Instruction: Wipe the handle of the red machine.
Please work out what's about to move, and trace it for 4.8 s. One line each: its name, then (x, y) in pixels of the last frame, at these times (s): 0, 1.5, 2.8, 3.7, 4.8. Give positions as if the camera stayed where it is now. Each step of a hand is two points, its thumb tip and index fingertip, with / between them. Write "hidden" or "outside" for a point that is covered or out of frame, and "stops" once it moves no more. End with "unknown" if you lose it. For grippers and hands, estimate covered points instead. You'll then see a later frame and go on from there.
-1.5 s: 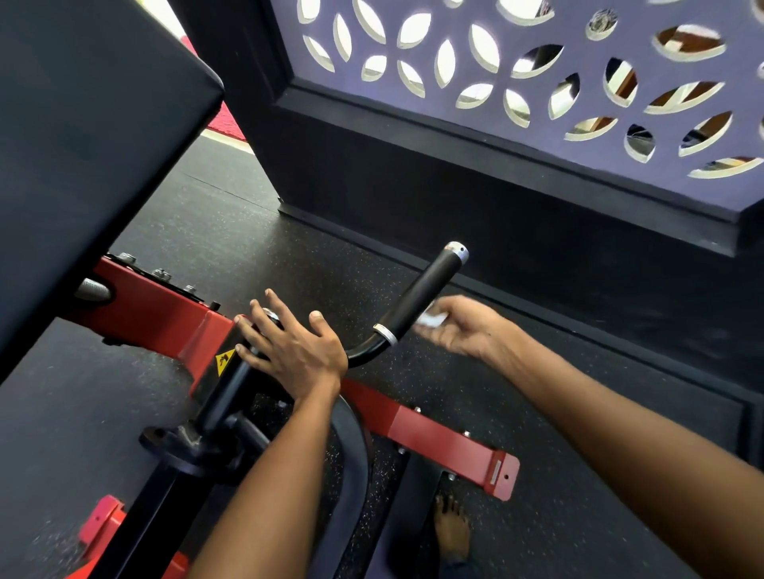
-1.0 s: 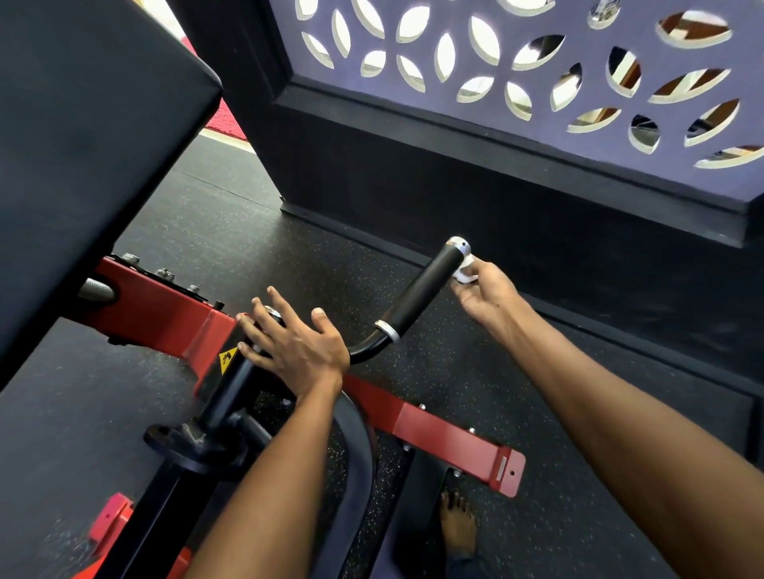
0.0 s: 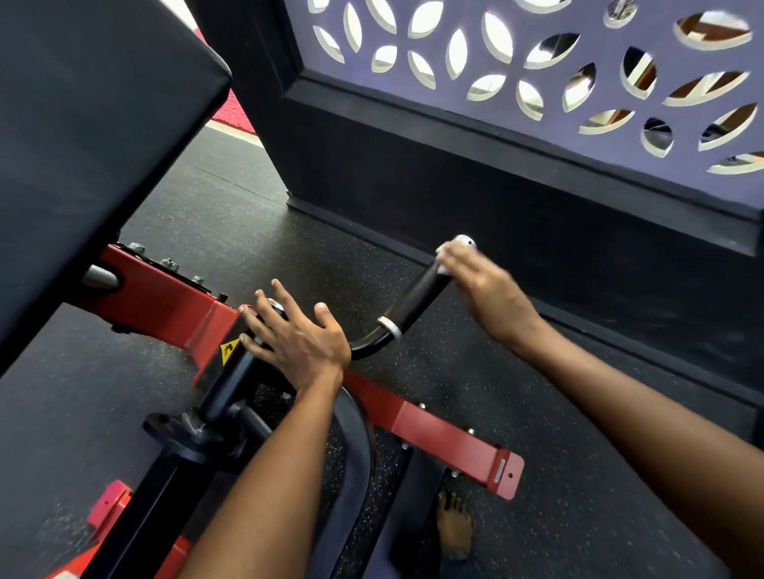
small white wipe: (444, 261) (479, 280) hidden (415, 338) hidden
right hand: (457, 280)/(443, 257) (474, 289)/(467, 265) (429, 269)/(416, 267) (418, 340)/(407, 334) unknown

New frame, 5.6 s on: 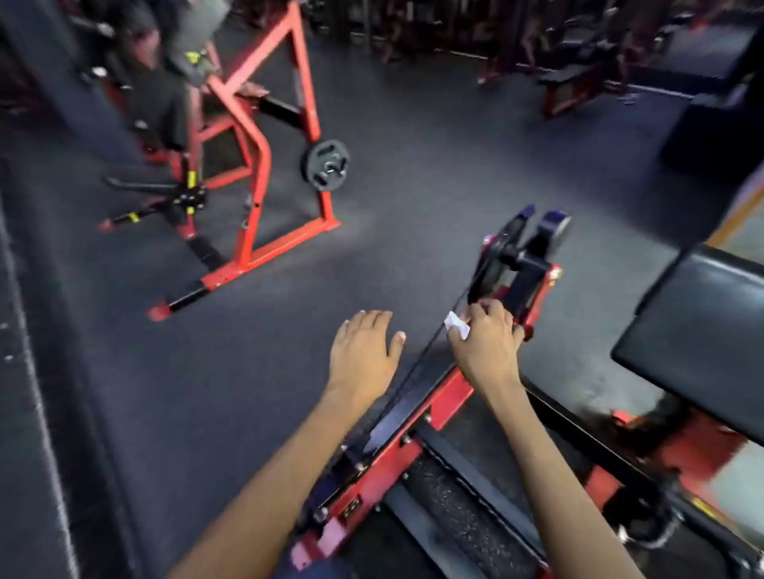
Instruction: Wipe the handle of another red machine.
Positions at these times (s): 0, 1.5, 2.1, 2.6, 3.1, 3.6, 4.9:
small white wipe: (456, 324) (199, 293) (134, 241) (62, 186) (56, 133) (36, 101) (37, 57)
left hand: (397, 330)/(385, 309) (122, 306)/(124, 291) (60, 236)/(63, 223) (8, 184)/(10, 177) (9, 128)/(7, 124) outside (18, 55)/(23, 53)
right hand: (454, 319)/(465, 317) (192, 293)/(208, 291) (126, 239)/(147, 236) (53, 184)/(75, 180) (49, 131)/(63, 130) (30, 99)/(43, 99) (34, 55)/(42, 58)

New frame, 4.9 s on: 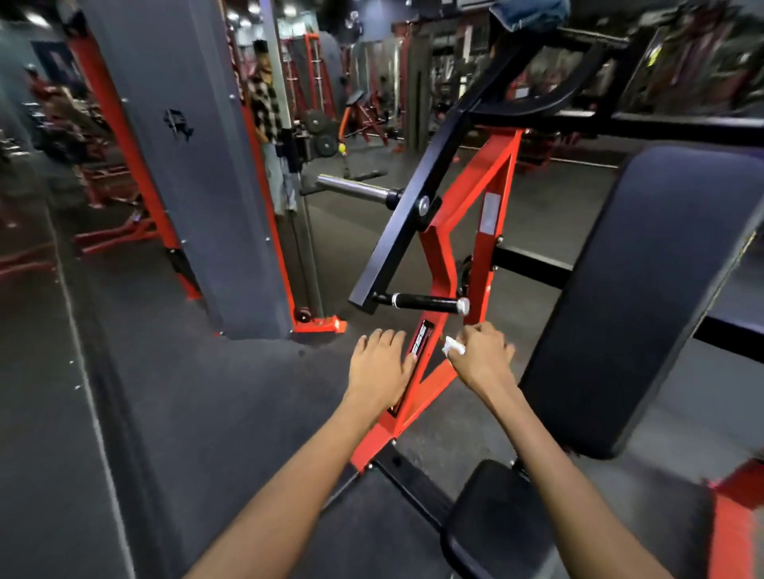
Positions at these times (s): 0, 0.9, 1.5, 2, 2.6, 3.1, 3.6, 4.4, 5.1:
small white wipe: (454, 346) (412, 285) (438, 298) (413, 294) (448, 301) (422, 299) (398, 297) (447, 308) (442, 321)
left hand: (412, 349)/(400, 329) (383, 274)/(389, 259) (387, 268)/(392, 247) stops
right hand: (452, 346)/(460, 343) (410, 287)/(413, 288) (433, 310)/(436, 299) (403, 308)/(410, 296) (446, 307)/(453, 296) (406, 301)/(407, 293) (404, 293)/(406, 295) (446, 316)/(452, 304) (426, 301)/(423, 296)

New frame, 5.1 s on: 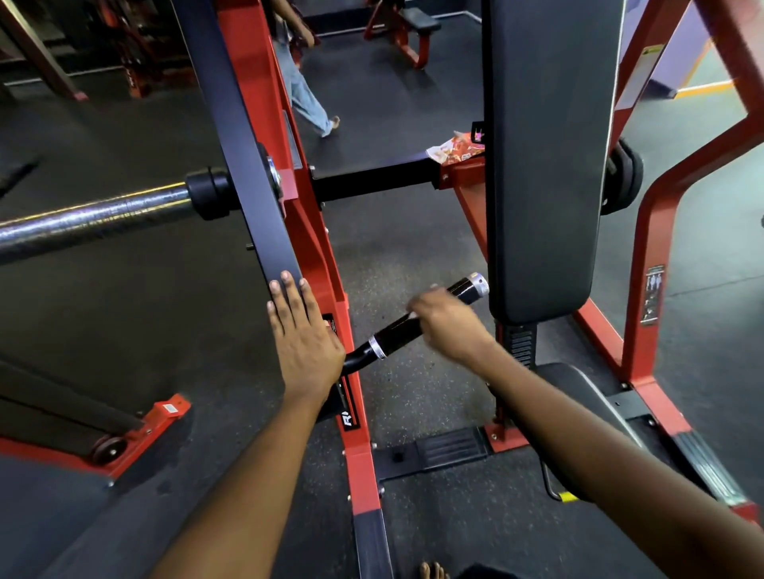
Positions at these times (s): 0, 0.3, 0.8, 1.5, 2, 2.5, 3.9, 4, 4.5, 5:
small white wipe: (471, 323) (474, 332) (471, 312) (404, 356) (403, 327) (460, 295) (426, 355) (422, 340) (420, 344) (464, 316)
right hand: (428, 315)/(414, 312) (478, 343)/(470, 322) (473, 321)/(470, 300) (409, 359)/(400, 351) (422, 355)/(398, 334) (470, 308)/(462, 286) (432, 363)/(423, 349) (415, 348)/(416, 329) (427, 348)/(421, 339) (470, 302)/(469, 292)

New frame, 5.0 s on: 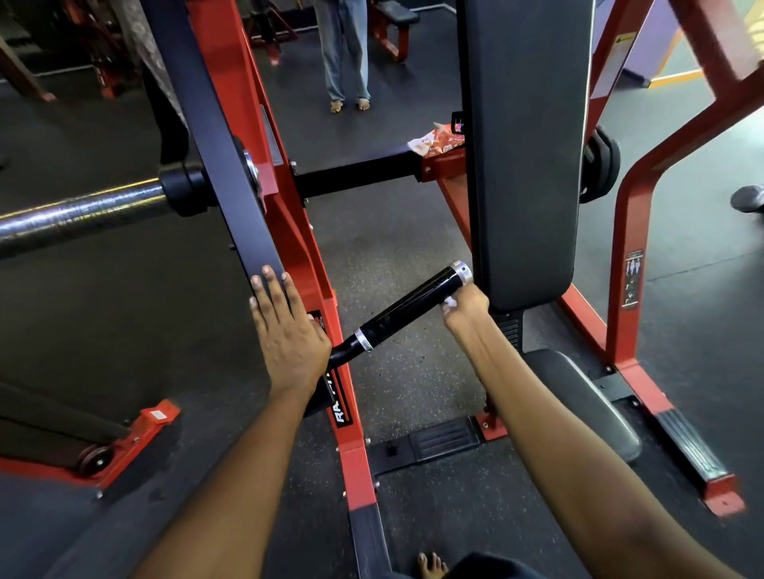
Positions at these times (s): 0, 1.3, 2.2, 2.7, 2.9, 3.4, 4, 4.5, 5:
small white wipe: (449, 304) hidden (406, 371) (417, 325) (404, 336) (444, 307) (404, 307) (378, 330) (381, 327)
right hand: (454, 290)/(452, 280) (408, 294)/(401, 292) (423, 372)/(404, 354) (413, 331)/(410, 315) (406, 340)/(400, 327) (442, 312)/(436, 293) (419, 327)/(398, 302) (400, 336)/(378, 321) (429, 285)/(424, 281)

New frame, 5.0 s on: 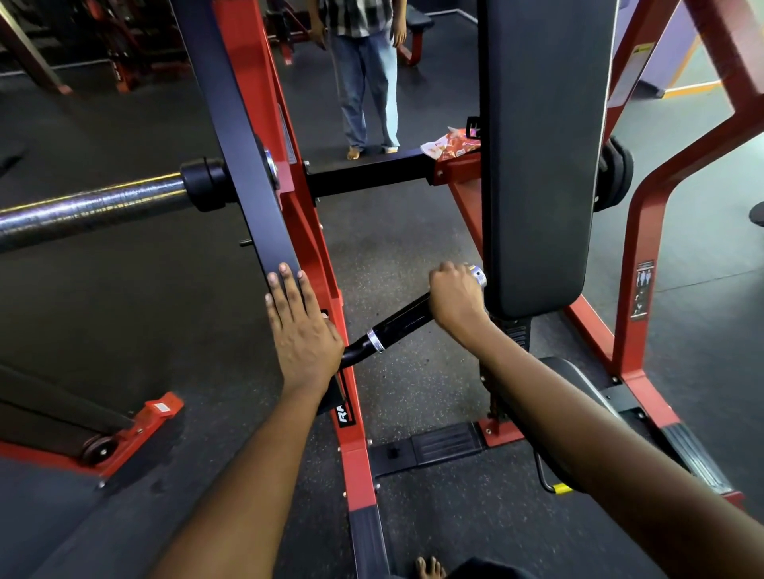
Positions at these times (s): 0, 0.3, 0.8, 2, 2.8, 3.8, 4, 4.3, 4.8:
small white wipe: (394, 328) (396, 327) (399, 324) (674, 437) outside outside outside outside hidden
left hand: (318, 317)/(292, 271) (318, 317)/(292, 272) (317, 315)/(291, 274) (575, 419)/(551, 367) outside outside outside outside outside
right hand: (443, 288)/(439, 284) (375, 324)/(373, 319) (419, 330)/(399, 312) (695, 452)/(687, 449) outside outside outside outside outside

